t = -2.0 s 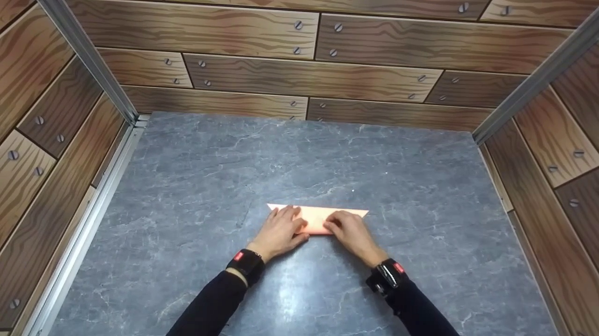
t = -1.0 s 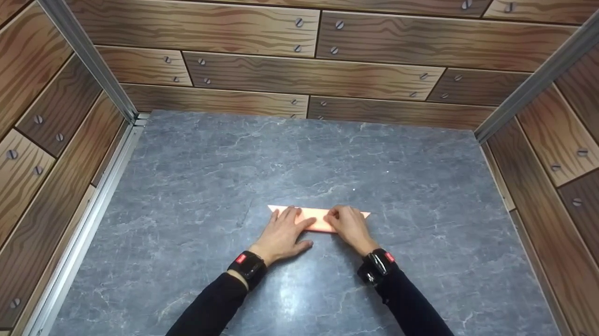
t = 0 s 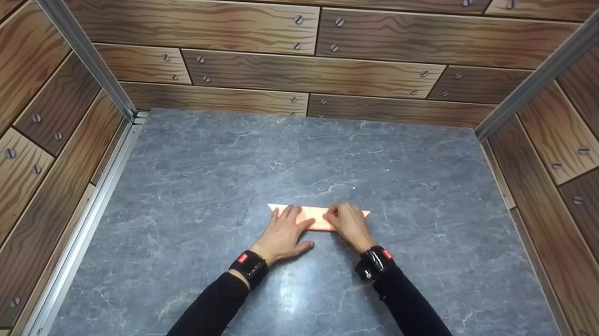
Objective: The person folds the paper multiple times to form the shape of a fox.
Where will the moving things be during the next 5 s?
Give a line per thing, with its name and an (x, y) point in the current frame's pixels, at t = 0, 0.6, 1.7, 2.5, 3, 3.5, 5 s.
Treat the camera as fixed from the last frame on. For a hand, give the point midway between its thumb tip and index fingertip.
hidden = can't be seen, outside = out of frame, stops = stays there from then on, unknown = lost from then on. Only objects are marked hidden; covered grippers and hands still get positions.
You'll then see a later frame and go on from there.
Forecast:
right hand: (335, 219) (335, 220) (332, 230) (330, 232) (333, 235) (349, 236) (333, 234)

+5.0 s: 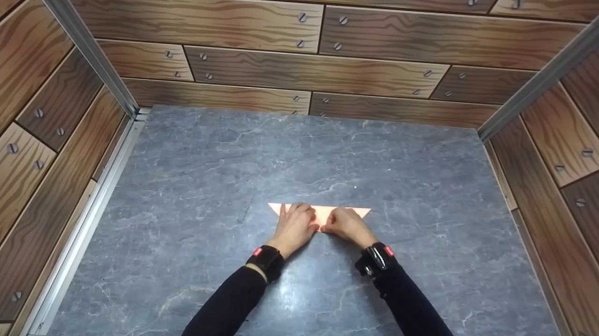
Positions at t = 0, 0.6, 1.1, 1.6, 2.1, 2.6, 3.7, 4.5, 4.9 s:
left hand: (325, 224) (325, 225) (323, 226) (318, 228) (317, 230) (314, 230) (302, 229) stops
right hand: (334, 233) (335, 233) (335, 232) (334, 232) (336, 233) (335, 232) (321, 233) (334, 235) (354, 234)

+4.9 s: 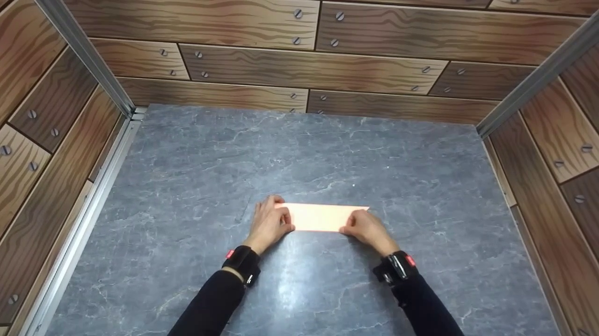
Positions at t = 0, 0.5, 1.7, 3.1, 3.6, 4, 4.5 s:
left hand: (300, 228) (300, 228) (304, 222) (320, 236) stops
right hand: (352, 233) (351, 230) (334, 225) (331, 213) (334, 206) (335, 200) (336, 197)

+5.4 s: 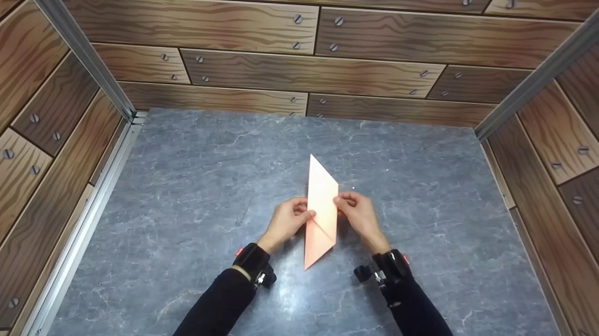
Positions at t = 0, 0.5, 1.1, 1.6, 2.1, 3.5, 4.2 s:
orange folded origami paper: (322, 212) (323, 212) (323, 210) (324, 210) (325, 208) (323, 201) (323, 200)
right hand: (343, 201) (347, 193) (346, 197) (346, 199) (346, 204) (345, 218) (347, 224)

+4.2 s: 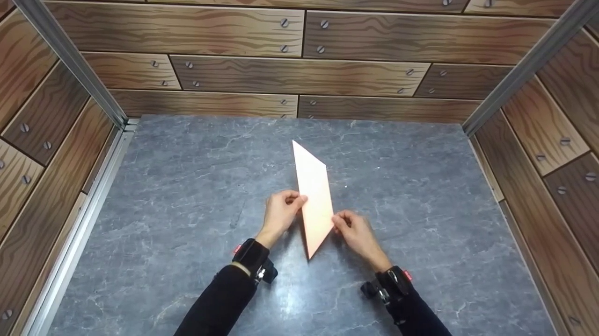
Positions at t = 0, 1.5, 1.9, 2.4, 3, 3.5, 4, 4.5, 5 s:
orange folded origami paper: (315, 199) (310, 219) stops
left hand: (313, 200) (307, 219) (308, 217) (319, 239) (318, 233) (316, 228) (318, 228) stops
right hand: (341, 222) (324, 216) (319, 211) (318, 209) (327, 216) (333, 221) (335, 225) (338, 215) (345, 209)

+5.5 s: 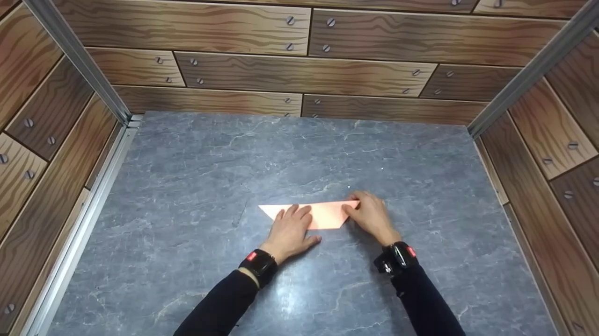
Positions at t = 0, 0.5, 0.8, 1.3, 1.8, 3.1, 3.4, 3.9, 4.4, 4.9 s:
right hand: (354, 208) (349, 215) (343, 220) (336, 227) (330, 235) (325, 241) (324, 242) (328, 247) (329, 246) (333, 250)

